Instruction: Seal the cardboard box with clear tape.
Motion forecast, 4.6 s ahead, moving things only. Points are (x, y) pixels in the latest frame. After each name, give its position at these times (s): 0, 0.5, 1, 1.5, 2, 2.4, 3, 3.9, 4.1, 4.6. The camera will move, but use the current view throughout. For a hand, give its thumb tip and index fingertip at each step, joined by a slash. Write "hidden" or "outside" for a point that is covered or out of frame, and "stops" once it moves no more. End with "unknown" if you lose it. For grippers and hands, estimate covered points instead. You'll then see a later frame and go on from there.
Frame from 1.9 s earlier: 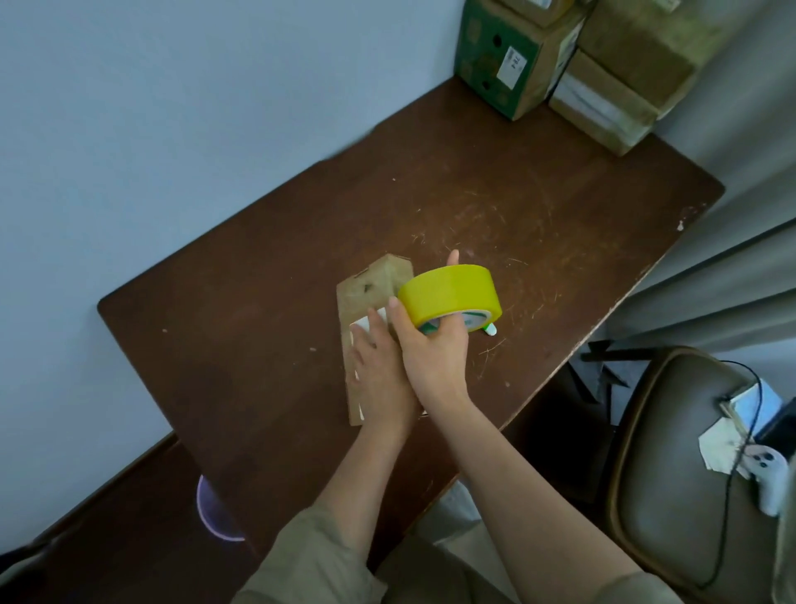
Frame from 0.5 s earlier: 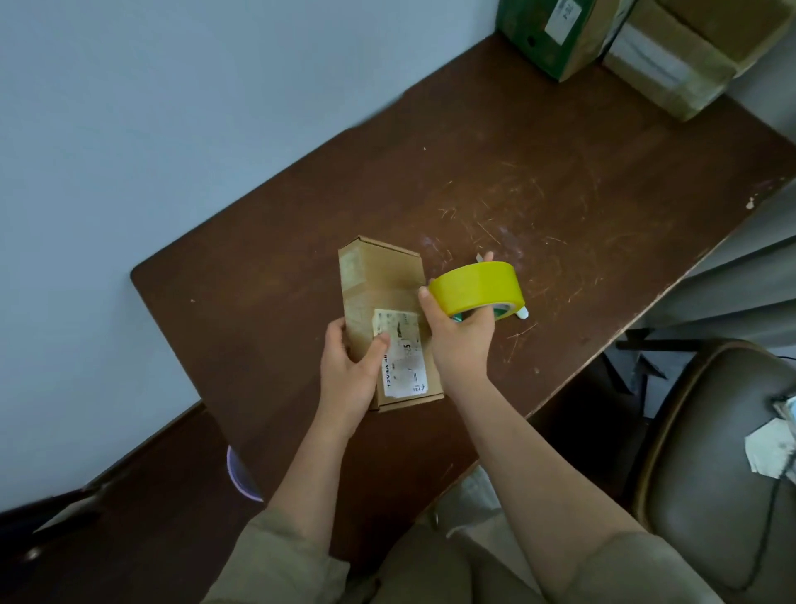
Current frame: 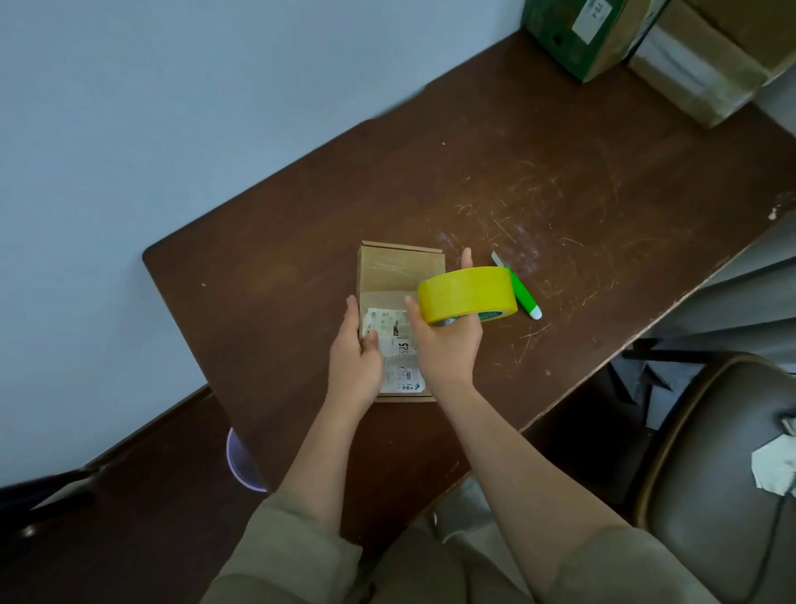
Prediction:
small flat cardboard box with labels: (400, 321) (401, 327) (406, 329) (402, 329) (409, 323) (399, 330) (431, 299) (423, 299) (441, 306) (438, 316)
yellowish roll of clear tape: (466, 295) (461, 294) (504, 317) (498, 314) (499, 311) (489, 298) (493, 247) (484, 283) (486, 287) (482, 269)
left hand: (371, 333)/(351, 294) (361, 346)/(346, 305) (367, 342)/(364, 299) (364, 339)/(363, 299) (422, 295)/(386, 258) (453, 356)/(388, 299) (474, 289)/(404, 270) (453, 322)/(426, 250) (445, 307)/(432, 264) (432, 269)/(426, 274)
right hand: (407, 296)/(471, 251) (410, 293)/(480, 257) (456, 307)/(482, 299) (445, 311)/(467, 312) (447, 314)/(473, 283) (450, 291)/(488, 251) (434, 251)/(506, 186) (436, 286)/(462, 255) (450, 283)/(446, 290) (452, 275)/(455, 294)

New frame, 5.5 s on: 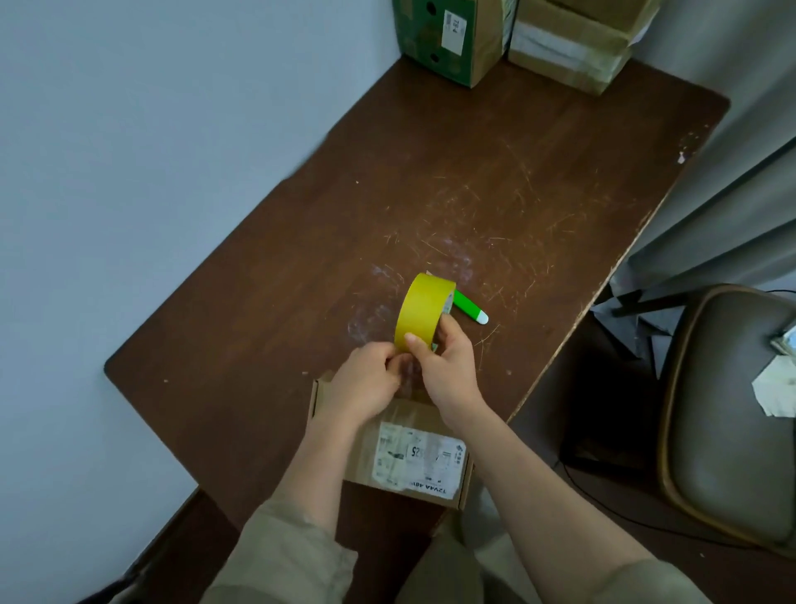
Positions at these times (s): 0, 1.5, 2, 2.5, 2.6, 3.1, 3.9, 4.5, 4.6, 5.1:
small flat cardboard box with labels: (392, 441) (415, 402) (415, 402) (415, 402) (415, 402) (415, 402) (415, 402) (423, 401) (421, 408) (421, 410)
yellowish roll of clear tape: (425, 313) (400, 285) (383, 285) (372, 283) (372, 284) (365, 286) (312, 298) (308, 303) (302, 310) (289, 322)
green utility knife: (463, 301) (476, 346) (456, 339) (439, 337) (435, 339) (450, 323) (449, 277) (453, 284) stops
left hand: (400, 355)/(404, 375) (413, 328)/(402, 332) (397, 329)/(391, 327) (392, 327)/(385, 325) (391, 326)/(386, 324) (385, 331)/(382, 330) (316, 324)/(317, 321) (312, 312)/(308, 311) (309, 320)/(299, 315) (341, 373)/(314, 346)
right hand: (407, 338)/(409, 326) (482, 343)/(474, 333) (459, 315)/(463, 347) (438, 327)/(447, 349) (436, 326)/(444, 349) (462, 305)/(452, 330) (449, 293)/(443, 263) (437, 330)/(459, 313) (457, 321)/(460, 317) (403, 407)/(374, 358)

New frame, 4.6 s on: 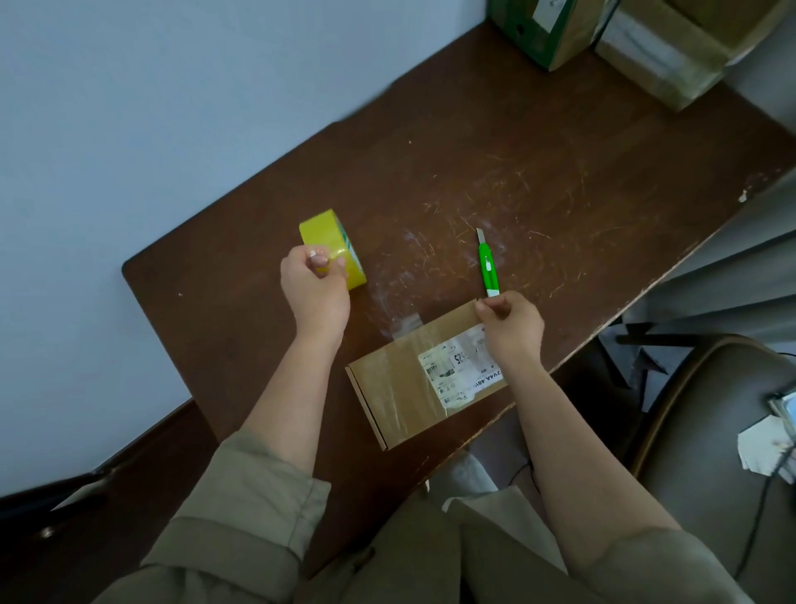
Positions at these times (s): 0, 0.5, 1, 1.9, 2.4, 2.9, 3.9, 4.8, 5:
small flat cardboard box with labels: (430, 372) (430, 374) (425, 374) (460, 281) (437, 304) (420, 325) stops
yellowish roll of clear tape: (332, 250) (315, 260) (317, 266) (307, 249) (304, 244) (357, 226) (450, 187) (445, 205) (439, 214)
left hand: (337, 262)/(329, 255) (354, 322)/(335, 290) (362, 337)/(339, 305) (344, 264)/(328, 260) (319, 246)/(319, 254) (337, 246)/(337, 252) (365, 251)/(355, 253) (314, 241)/(315, 244) (319, 255)/(319, 258)
right hand: (479, 300)/(483, 297) (407, 369)/(390, 316) (405, 364)/(392, 328) (454, 305)/(466, 254) (426, 341)/(434, 297) (403, 230)/(393, 247) (444, 184)/(436, 165) (391, 268)/(420, 203) (397, 266)/(420, 219)

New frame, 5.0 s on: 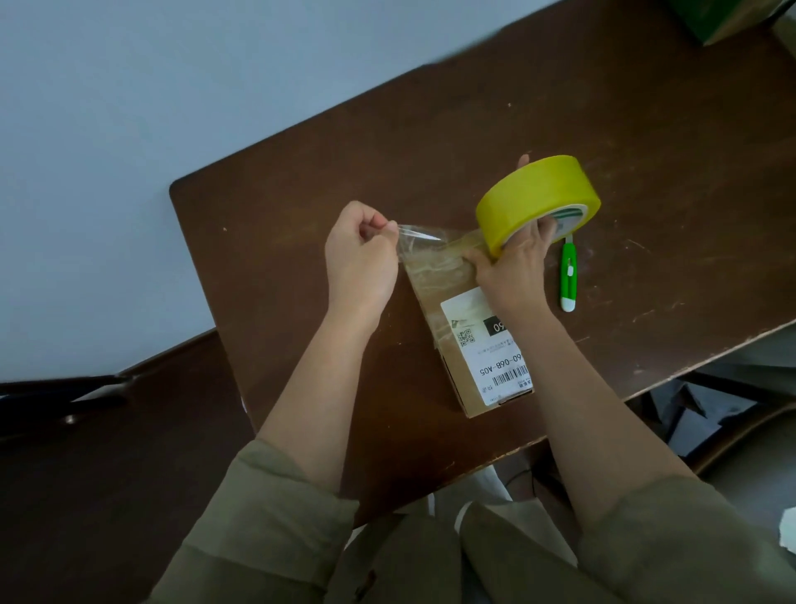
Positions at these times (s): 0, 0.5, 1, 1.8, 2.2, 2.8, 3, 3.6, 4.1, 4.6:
small flat cardboard box with labels: (470, 321) (470, 321) (470, 321) (476, 320) (475, 320) (471, 324) (469, 328) (480, 334) (443, 366) (431, 362)
yellowish roll of clear tape: (537, 204) (572, 217) (568, 228) (566, 229) (569, 237) (568, 237) (568, 221) (566, 229) (518, 281) (501, 277)
left hand: (387, 225)/(389, 229) (393, 271)/(394, 275) (392, 274)/(398, 278) (404, 259)/(406, 261) (453, 218)/(448, 226) (495, 214)/(478, 242) (485, 207)/(475, 237) (448, 196)/(476, 219) (409, 221)/(444, 233) (461, 320)/(400, 254)
right hand: (466, 253)/(506, 204) (496, 230)/(582, 187) (496, 228)/(584, 195) (497, 239)/(554, 211) (518, 237)/(592, 200) (522, 230)/(591, 198) (509, 210)/(591, 165) (521, 201)/(596, 163) (474, 250)/(536, 224) (498, 245)/(490, 224)

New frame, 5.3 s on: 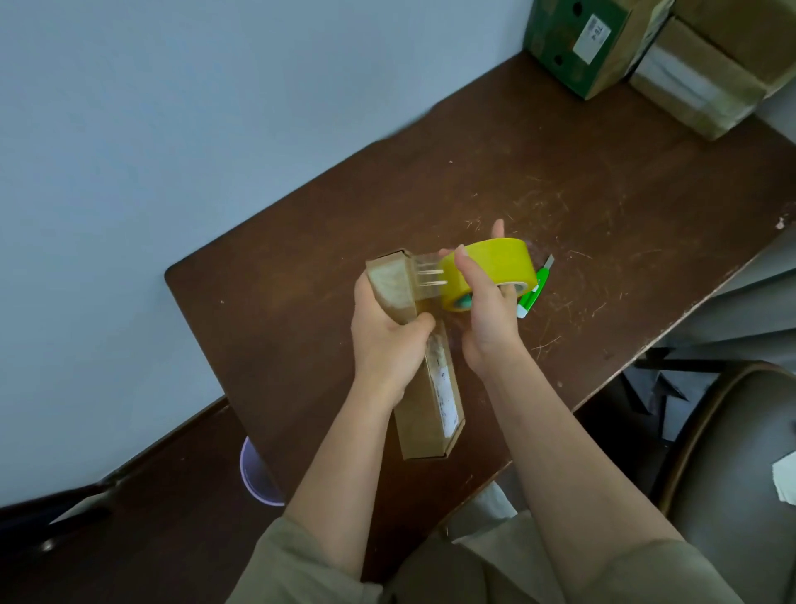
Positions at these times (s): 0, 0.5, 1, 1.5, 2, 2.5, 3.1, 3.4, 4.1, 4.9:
small flat cardboard box with labels: (417, 355) (430, 353) (439, 350) (413, 349) (435, 371) (446, 349) (444, 352) (424, 373) (452, 362) (503, 307)
yellowish roll of clear tape: (488, 274) (528, 271) (524, 267) (517, 269) (509, 270) (495, 251) (466, 266) (461, 276) (401, 298) (425, 273)
left hand: (426, 320)/(395, 270) (419, 317)/(396, 279) (413, 316)/(400, 279) (373, 285)/(361, 251) (387, 270)/(398, 316) (425, 241)/(421, 293) (396, 270)/(414, 272) (383, 269)/(398, 286) (414, 324)/(370, 306) (433, 321)/(413, 287)
right hand: (451, 253)/(492, 222) (499, 241)/(544, 223) (486, 245)/(535, 224) (467, 260)/(517, 226) (459, 270)/(501, 225) (465, 240)/(495, 199) (436, 256)/(460, 217) (408, 278)/(443, 232) (358, 304)/(371, 259) (407, 299)/(405, 287)

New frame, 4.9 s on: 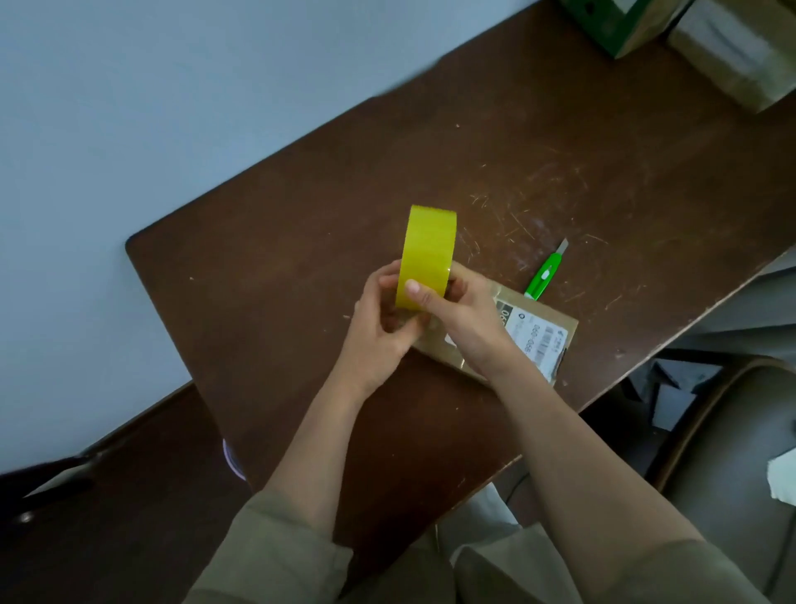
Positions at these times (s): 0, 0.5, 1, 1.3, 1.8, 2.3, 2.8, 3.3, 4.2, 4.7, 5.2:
yellowish roll of clear tape: (427, 258) (436, 254) (459, 267) (445, 253) (445, 249) (452, 246) (454, 245) (449, 235) (379, 194) (319, 259) (306, 270)
green utility knife: (545, 273) (582, 230) (591, 232) (574, 207) (536, 352) (499, 346) (511, 330) (518, 298) (524, 285) stops
left hand: (433, 314)/(412, 274) (445, 302)/(443, 285) (441, 312)/(445, 285) (452, 306)/(441, 277) (443, 300)/(444, 284) (458, 299)/(451, 282) (464, 298)/(457, 286) (456, 294)/(455, 276) (372, 289)/(352, 268) (327, 312)/(320, 320) (305, 328)/(297, 325)
right hand: (404, 288)/(403, 273) (544, 222)/(562, 206) (543, 237)/(577, 217) (571, 219)/(584, 206) (557, 350)/(559, 362) (509, 335)/(512, 342) (527, 329)/(526, 328) (532, 299)/(542, 291) (361, 243)/(372, 207) (321, 314)/(322, 281) (451, 269)/(444, 233)

